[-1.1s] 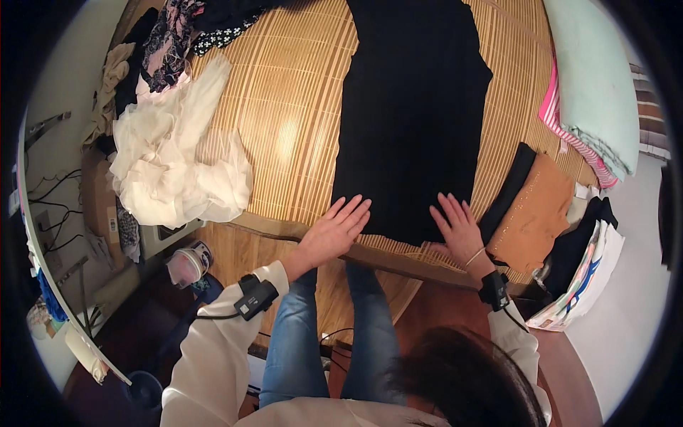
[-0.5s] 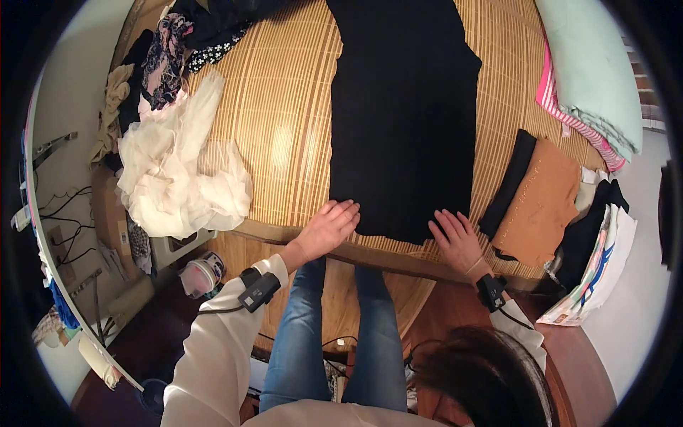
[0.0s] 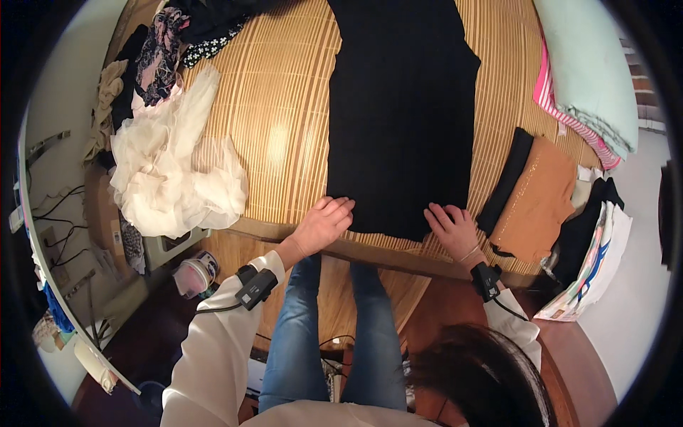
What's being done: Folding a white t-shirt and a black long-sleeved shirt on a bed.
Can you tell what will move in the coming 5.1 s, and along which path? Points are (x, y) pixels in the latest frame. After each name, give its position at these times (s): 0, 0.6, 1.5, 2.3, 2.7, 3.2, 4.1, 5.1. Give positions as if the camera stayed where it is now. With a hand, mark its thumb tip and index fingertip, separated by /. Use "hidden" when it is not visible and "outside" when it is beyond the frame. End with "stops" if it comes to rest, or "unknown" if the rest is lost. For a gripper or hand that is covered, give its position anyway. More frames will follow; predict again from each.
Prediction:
black long-sleeved shirt: (401, 113) (411, 76) (396, 139) (393, 148) (387, 147) (377, 162) (383, 182) (388, 189)
left hand: (342, 223)/(350, 214) (345, 76)/(352, 67) (326, 203)/(323, 193) (336, 156)/(329, 146) (335, 90)/(308, 64) (299, 132)/(306, 119) (351, 213)/(358, 189) (369, 227)/(372, 163)
right hand: (441, 227)/(429, 211) (494, 108)/(481, 90) (441, 226)/(447, 221) (454, 164)/(468, 162) (448, 88)/(468, 87) (471, 138)/(478, 130) (415, 224)/(418, 208) (453, 168)/(471, 158)

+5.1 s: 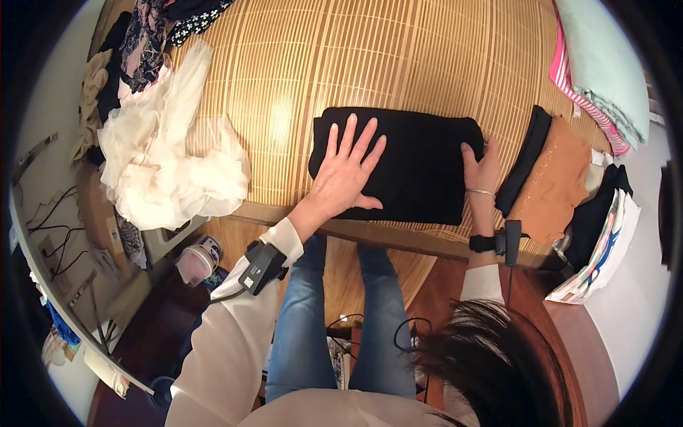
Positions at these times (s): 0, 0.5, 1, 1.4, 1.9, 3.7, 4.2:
black long-sleeved shirt: (399, 165) (396, 163) (391, 163) (393, 163) (393, 167) (413, 172) (566, 220)
left hand: (379, 206)/(381, 138) (382, 218)/(392, 185) (373, 217)/(382, 201) (376, 219)/(382, 203) unknown
right hand: (465, 142)/(483, 133) (454, 172)/(473, 165) (440, 196)/(463, 186) (451, 207)/(455, 204) (424, 180)/(450, 147) (426, 211)/(449, 212) (529, 271)/(536, 257)

